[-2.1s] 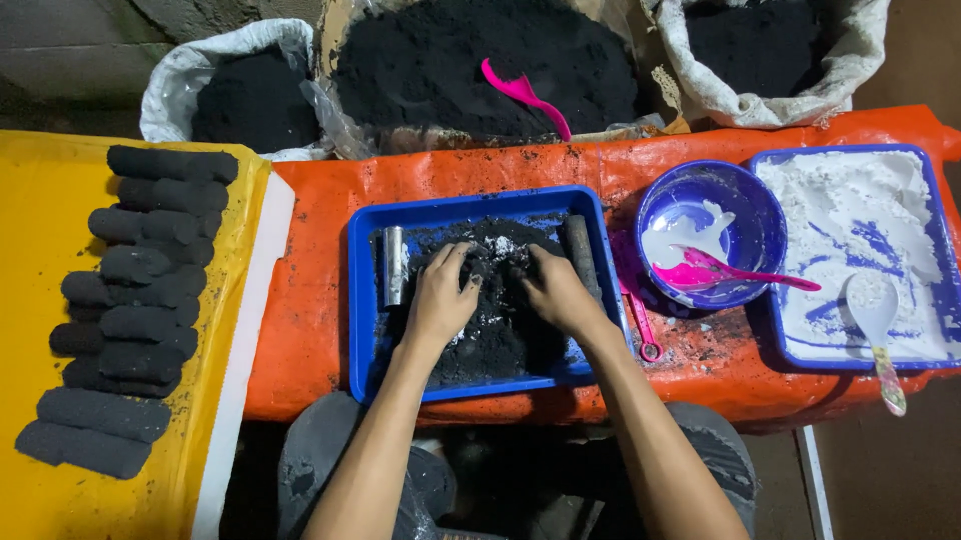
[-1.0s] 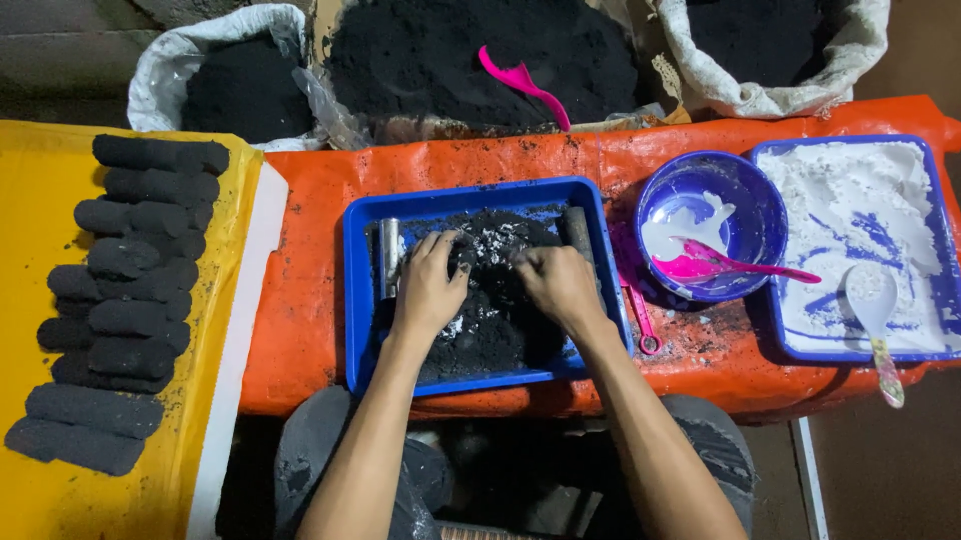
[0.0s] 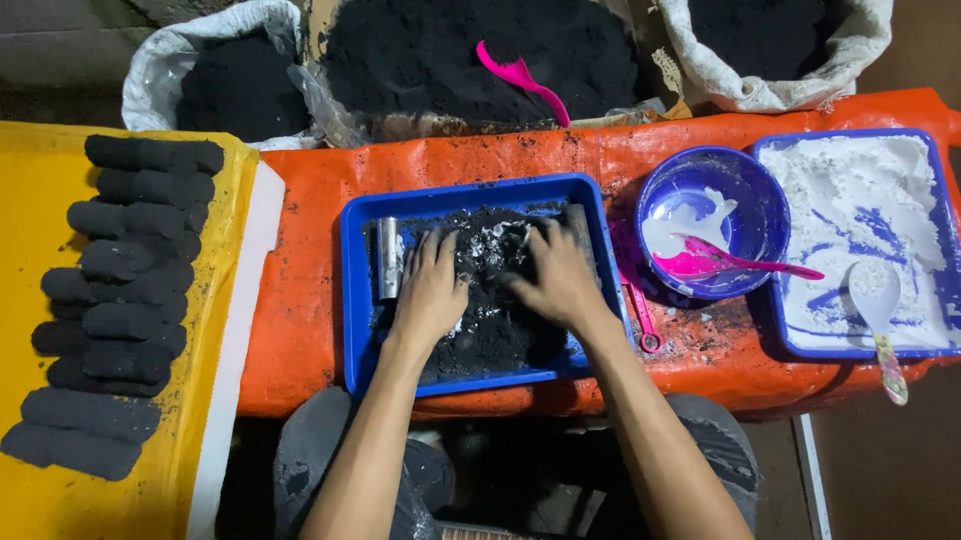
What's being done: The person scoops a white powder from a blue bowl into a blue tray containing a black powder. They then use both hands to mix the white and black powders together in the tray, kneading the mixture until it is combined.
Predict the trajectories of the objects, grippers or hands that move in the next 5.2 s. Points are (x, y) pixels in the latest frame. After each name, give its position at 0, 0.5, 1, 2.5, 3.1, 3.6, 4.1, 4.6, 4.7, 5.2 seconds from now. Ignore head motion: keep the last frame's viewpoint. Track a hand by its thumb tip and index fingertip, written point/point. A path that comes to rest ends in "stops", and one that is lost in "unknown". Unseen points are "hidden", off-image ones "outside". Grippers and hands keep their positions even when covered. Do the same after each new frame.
left hand: (466, 278)/(455, 237) (473, 273)/(467, 245) (478, 253)/(471, 230) (450, 247)/(441, 217) (434, 242)/(423, 209) (446, 260)/(438, 232) (427, 292)/(432, 255) (437, 276)/(431, 252) (441, 274)/(437, 249) (458, 267)/(460, 247)
right hand: (511, 284)/(526, 227) (488, 285)/(490, 247) (492, 278)/(501, 278) (467, 251)/(474, 226) (451, 297)/(451, 282) (500, 246)/(493, 230) (516, 273)/(515, 241) (510, 262)/(505, 232) (513, 261)/(506, 232) (518, 264)/(506, 225)

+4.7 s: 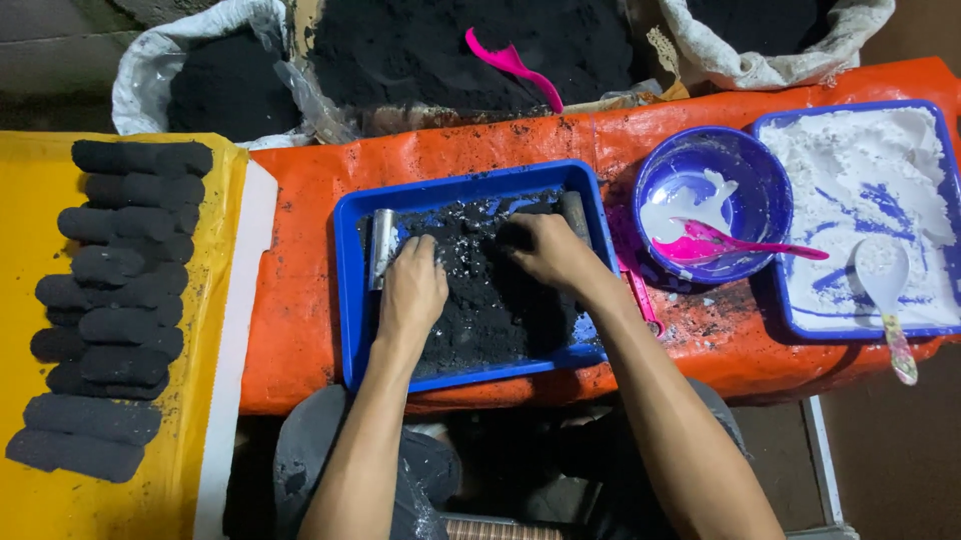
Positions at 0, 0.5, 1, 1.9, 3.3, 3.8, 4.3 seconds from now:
left hand: (438, 267)/(434, 242) (454, 259)/(457, 239) (463, 271)/(462, 255) (460, 280)/(461, 255) (475, 330)/(468, 271) (461, 341)/(445, 306) (463, 324)/(463, 312)
right hand: (510, 251)/(502, 222) (515, 254)/(502, 215) (495, 251)/(483, 230) (516, 251)/(509, 230) (509, 287)/(502, 256) (494, 289)/(510, 242) (526, 320)/(530, 282)

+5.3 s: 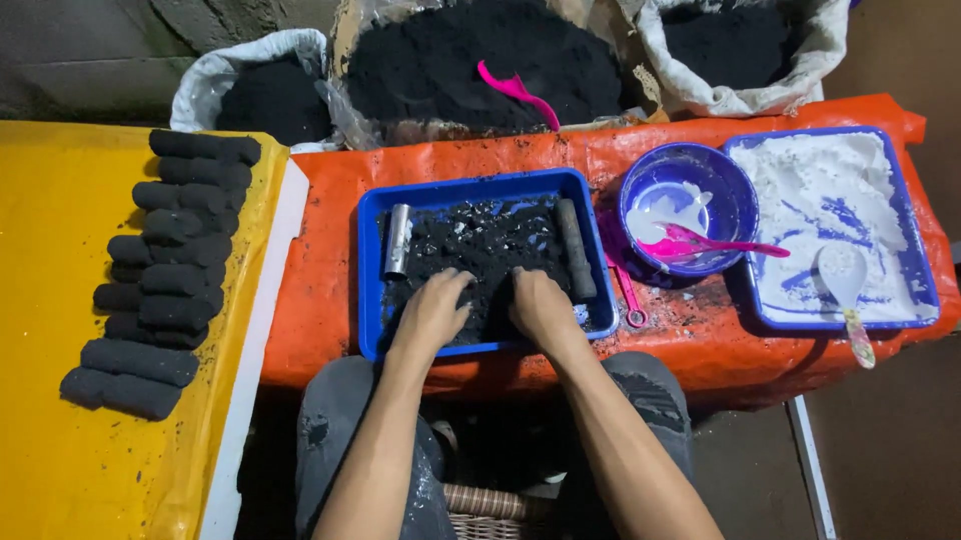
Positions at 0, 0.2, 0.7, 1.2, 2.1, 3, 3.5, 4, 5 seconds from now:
left hand: (468, 308)/(471, 276) (481, 311)/(480, 277) (478, 287)/(479, 270) (476, 279)/(463, 259) (482, 276)/(476, 255) (479, 266)/(476, 254) (468, 269)/(459, 236) (456, 280)/(451, 245) (455, 262)/(457, 244)
right hand: (518, 301)/(518, 279) (511, 287)/(510, 282) (502, 266)/(517, 284) (514, 272)/(516, 245) (517, 248)/(516, 238) (519, 254)/(522, 264) (492, 295)/(502, 233) (493, 305)/(490, 240) (515, 282)/(510, 245)

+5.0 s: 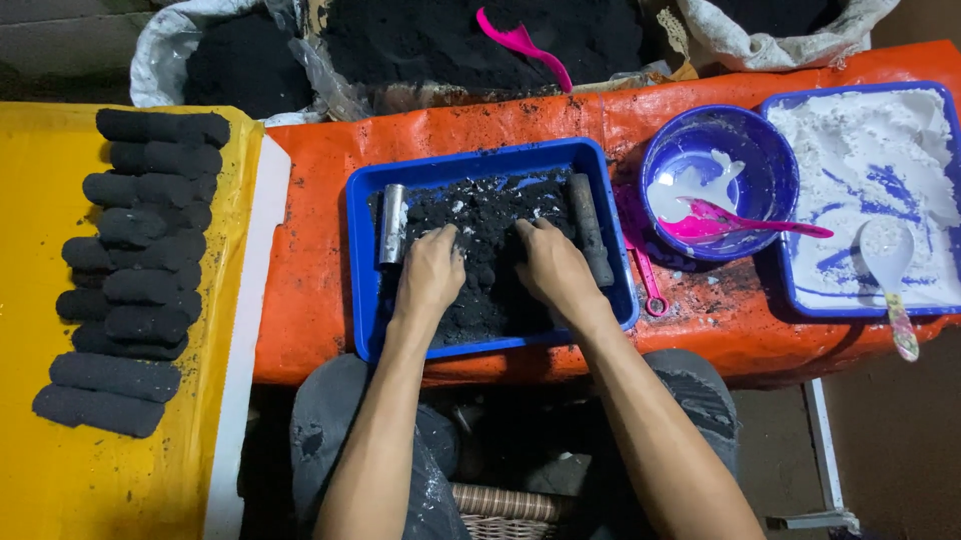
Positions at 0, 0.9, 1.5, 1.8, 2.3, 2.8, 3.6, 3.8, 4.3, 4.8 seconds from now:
left hand: (456, 251)/(458, 230) (455, 244)/(449, 221) (467, 260)/(458, 241) (464, 257)/(462, 247) (464, 253)/(464, 238) (482, 271)/(489, 225) (480, 266)/(483, 241) (485, 258)/(487, 240) (483, 269)/(481, 233) (468, 263)/(467, 232)
right hand: (524, 274)/(517, 232) (522, 277)/(516, 229) (514, 266)/(517, 216) (514, 269)/(515, 220) (536, 289)/(537, 227) (525, 261)/(527, 260) (519, 250)/(526, 230) (521, 251)/(526, 230) (517, 252)/(521, 228) (522, 263)/(526, 216)

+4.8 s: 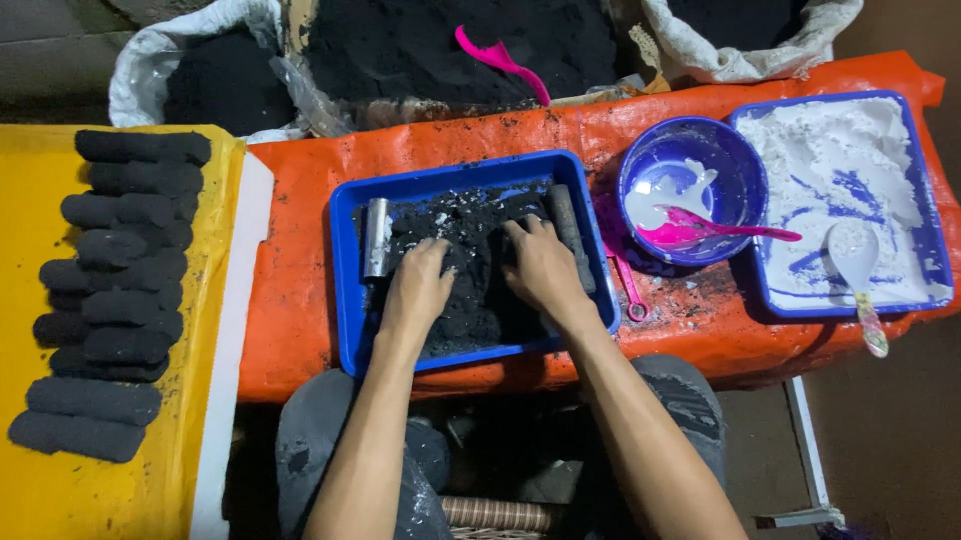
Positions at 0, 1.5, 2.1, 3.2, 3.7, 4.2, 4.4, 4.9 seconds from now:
left hand: (452, 275)/(451, 244) (461, 273)/(456, 228) (454, 272)/(450, 239) (447, 257)/(441, 241) (453, 265)/(450, 238) (449, 258)/(444, 234) (438, 264)/(438, 226) (443, 258)/(438, 234)
right hand: (505, 273)/(507, 227) (511, 283)/(506, 235) (513, 258)/(504, 255) (503, 259)/(508, 254) (511, 264)/(511, 216) (509, 251)/(501, 230) stops

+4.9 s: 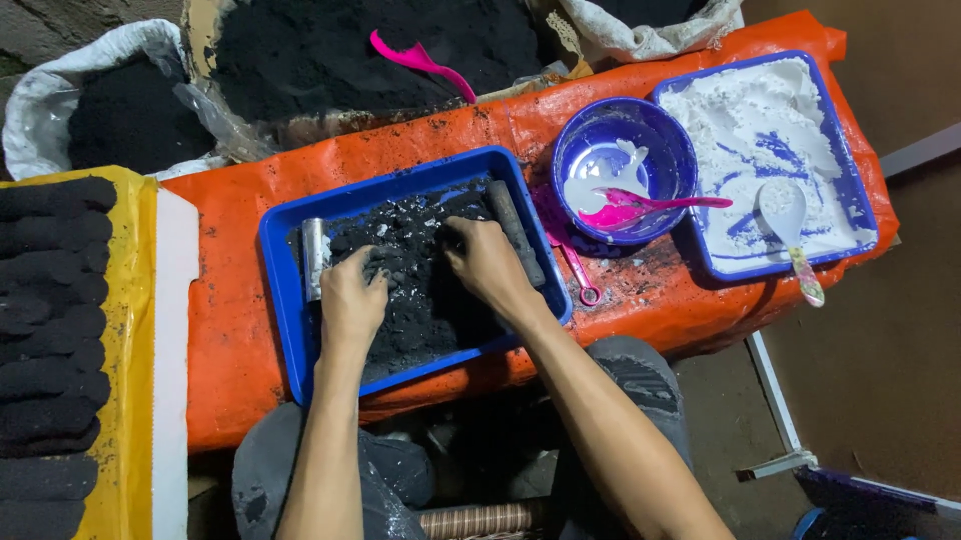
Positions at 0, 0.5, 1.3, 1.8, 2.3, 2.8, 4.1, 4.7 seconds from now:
left hand: (382, 272)/(373, 248) (379, 266)/(364, 254) (378, 269)/(365, 246) (380, 272)/(369, 250) (378, 268)/(368, 247) (394, 299)/(390, 256) (396, 270)/(402, 283) (405, 289)/(394, 251)
right hand: (445, 251)/(440, 228) (420, 297)/(421, 219) (439, 316)/(427, 273) (426, 303)/(412, 287) (432, 266)/(436, 266) (478, 298)/(475, 249) (432, 277)/(417, 236) (434, 271)/(422, 234)

